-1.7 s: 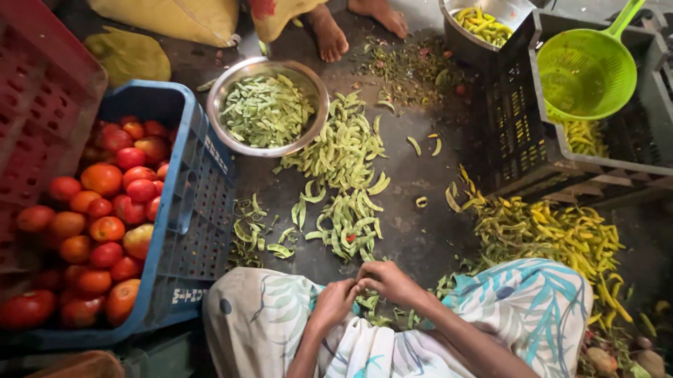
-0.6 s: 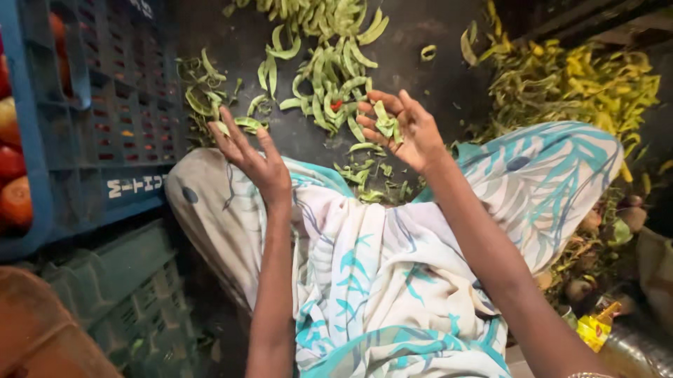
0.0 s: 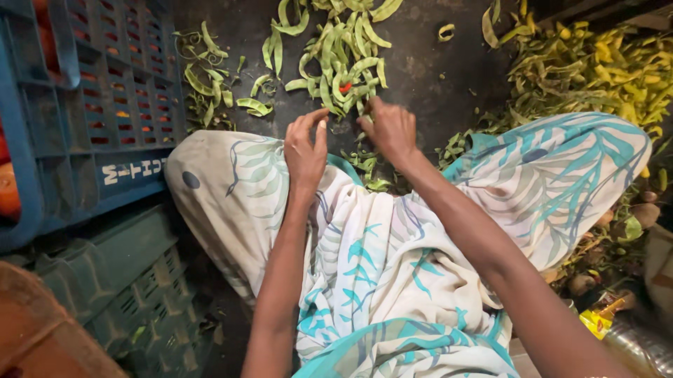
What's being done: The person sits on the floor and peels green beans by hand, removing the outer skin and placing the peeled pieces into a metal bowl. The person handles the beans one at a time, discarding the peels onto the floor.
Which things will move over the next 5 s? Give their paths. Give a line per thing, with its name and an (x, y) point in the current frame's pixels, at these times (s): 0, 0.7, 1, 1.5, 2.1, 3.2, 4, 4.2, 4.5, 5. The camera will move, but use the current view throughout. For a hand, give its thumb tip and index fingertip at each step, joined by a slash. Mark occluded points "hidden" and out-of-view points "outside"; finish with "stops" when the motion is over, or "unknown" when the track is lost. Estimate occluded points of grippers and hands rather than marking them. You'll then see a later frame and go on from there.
flat green bean pod: (362, 106) (367, 106) (367, 120) (356, 149) hidden (352, 148) (346, 140) (350, 150) hidden hidden
left hand: (321, 123)/(324, 112) (358, 138)/(358, 129) (365, 145)/(359, 138) (353, 149)/(350, 148) (341, 144)/(341, 150) (342, 155)/(341, 150) (343, 152)/(349, 135) (344, 157)/(345, 156) (350, 162)/(350, 161) (293, 132)/(275, 114)
right hand: (364, 121)/(372, 109) (375, 113)/(378, 116) (372, 124)/(377, 127) (360, 158)/(359, 136) (359, 153)/(366, 147) (361, 152)/(358, 138) (438, 81)/(429, 85) (363, 147)/(354, 135) (369, 164)/(363, 157) (440, 71)/(429, 78)

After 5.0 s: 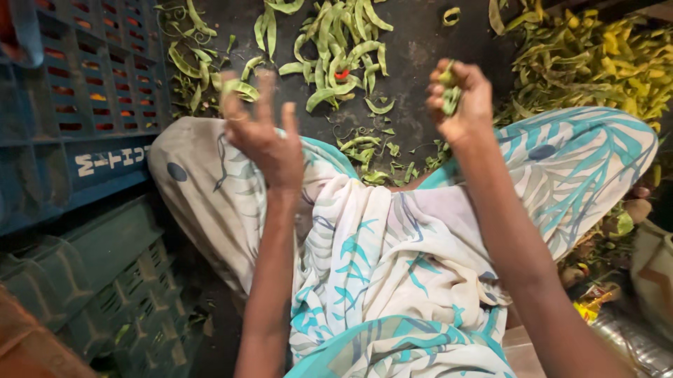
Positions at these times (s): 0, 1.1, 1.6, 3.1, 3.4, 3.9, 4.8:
thin pale green bean pod: hidden (341, 102) (351, 105) (343, 114) (343, 122) (338, 117) (352, 121)
left hand: (298, 117)/(280, 96) (340, 114)/(340, 109) (333, 111)/(332, 98) (343, 120)/(340, 118) (340, 127)/(335, 130) (342, 121)/(334, 130) (351, 124)/(345, 121)
right hand: (457, 58)/(444, 65) outside (364, 100)/(362, 97) (356, 116)/(352, 111) (355, 124)/(351, 120) (350, 131)/(350, 116) (360, 121)/(355, 114)

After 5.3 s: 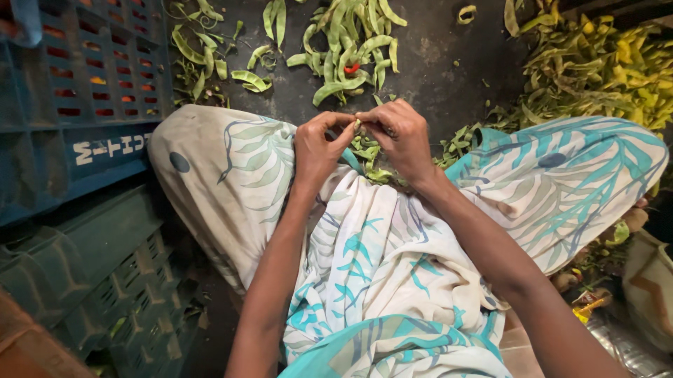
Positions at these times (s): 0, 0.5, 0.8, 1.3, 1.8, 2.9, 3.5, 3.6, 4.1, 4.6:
thin pale green bean pod: (357, 124) (354, 131) (358, 125) (384, 108) (329, 116) (360, 108) (331, 111) (332, 112) (334, 111) (334, 104)
left hand: (353, 125)/(351, 121) (352, 133)/(342, 134) (353, 125)/(346, 129) (350, 133)/(344, 132) (320, 103)/(330, 97) (355, 124)/(361, 121) (330, 107)/(346, 99) (327, 105)/(344, 96) (328, 104)/(347, 95) (334, 108)/(348, 96)
right hand: (364, 129)/(361, 117) (365, 131)/(362, 123) (366, 115)/(360, 118) (429, 70)/(422, 71) (376, 97)/(376, 84) (382, 102)/(377, 95) (381, 101)/(374, 106) (361, 115)/(357, 117) (341, 132)/(345, 130) (350, 129)/(346, 129)

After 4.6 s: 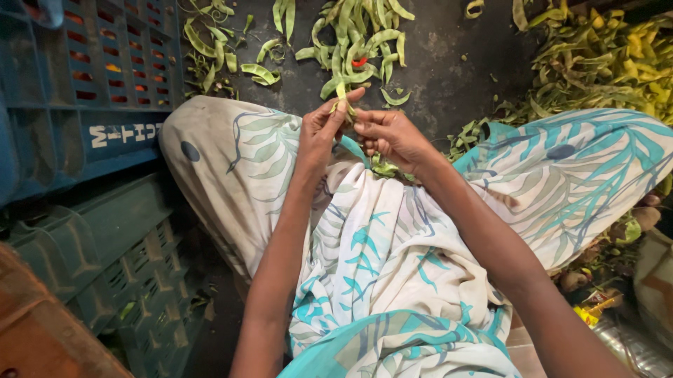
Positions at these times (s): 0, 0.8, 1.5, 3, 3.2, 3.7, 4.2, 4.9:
left hand: (344, 105)/(357, 93) (331, 107)/(333, 92) (376, 125)/(379, 119) (342, 125)/(348, 119) (339, 122)/(338, 100) (332, 98)/(322, 79) (332, 58)/(331, 49) (360, 98)/(366, 87)
right hand: (360, 125)/(356, 126) (399, 110)/(403, 103) (396, 124)/(404, 115) (384, 75)/(374, 85) (394, 55)/(384, 68) (370, 94)/(378, 76) (375, 80)/(380, 77) (378, 109)/(381, 97)

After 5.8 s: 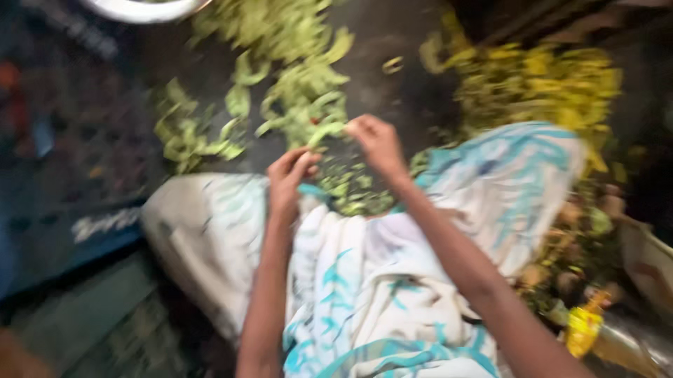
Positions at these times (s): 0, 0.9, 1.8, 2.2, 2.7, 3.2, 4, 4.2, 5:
broad curved green bean pod: (328, 130) (328, 157) (324, 153) hidden hidden hidden hidden hidden hidden
slender green bean pod: hidden hidden hidden (341, 154) (330, 159) (320, 165) (334, 160) (336, 158) (341, 149)
left hand: (304, 161)/(309, 155) (321, 159)/(319, 162) (323, 163)/(326, 171) (324, 168)/(325, 154) (329, 175)/(328, 170) (320, 161)/(333, 157) (325, 170)/(325, 171) (327, 174)/(327, 172) (325, 158)/(330, 150)
right hand: (348, 136)/(345, 138) (331, 160)/(329, 149) (328, 165)/(326, 159) (360, 135)/(356, 137) (345, 172)/(332, 157) (401, 92)/(390, 96) (350, 140)/(352, 129) (344, 170)/(339, 161) (341, 150)/(343, 150)

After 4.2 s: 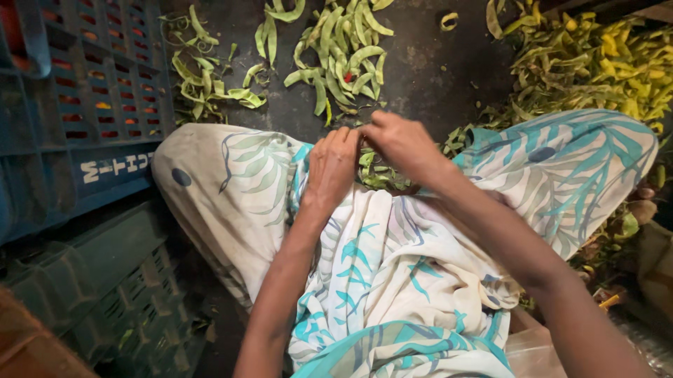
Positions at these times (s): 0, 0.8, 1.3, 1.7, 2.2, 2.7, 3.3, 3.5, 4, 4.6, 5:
slender green bean pod: (364, 125) (372, 115) (397, 102) (418, 90) (394, 104) hidden hidden hidden hidden hidden hidden
wide green bean pod: (320, 98) (320, 98) (320, 98) (320, 98) (334, 104) (353, 128) (379, 126) (401, 104) hidden hidden hidden
long arched green bean pod: (301, 75) (301, 75) (301, 75) (301, 75) (301, 75) (301, 75) (301, 75) (304, 76) (354, 88) (355, 94) (352, 108)
left hand: (352, 142)/(352, 140) (353, 123)/(360, 115) (354, 135)/(357, 145) (329, 110)/(311, 101) (321, 108)/(325, 107) (346, 136)/(346, 136) (360, 114)/(363, 100) (329, 84)/(320, 87) (336, 104)/(339, 93) (333, 111)/(340, 101) (350, 124)/(348, 111)
right hand: (371, 140)/(368, 129) (372, 116)/(373, 117) (363, 135)/(358, 126) (425, 74)/(416, 80) (372, 113)/(369, 91) (361, 135)/(364, 127) (390, 96)/(374, 105) (397, 84)/(391, 101) (395, 80)/(390, 76) (365, 102)/(365, 87) (361, 125)/(365, 115)

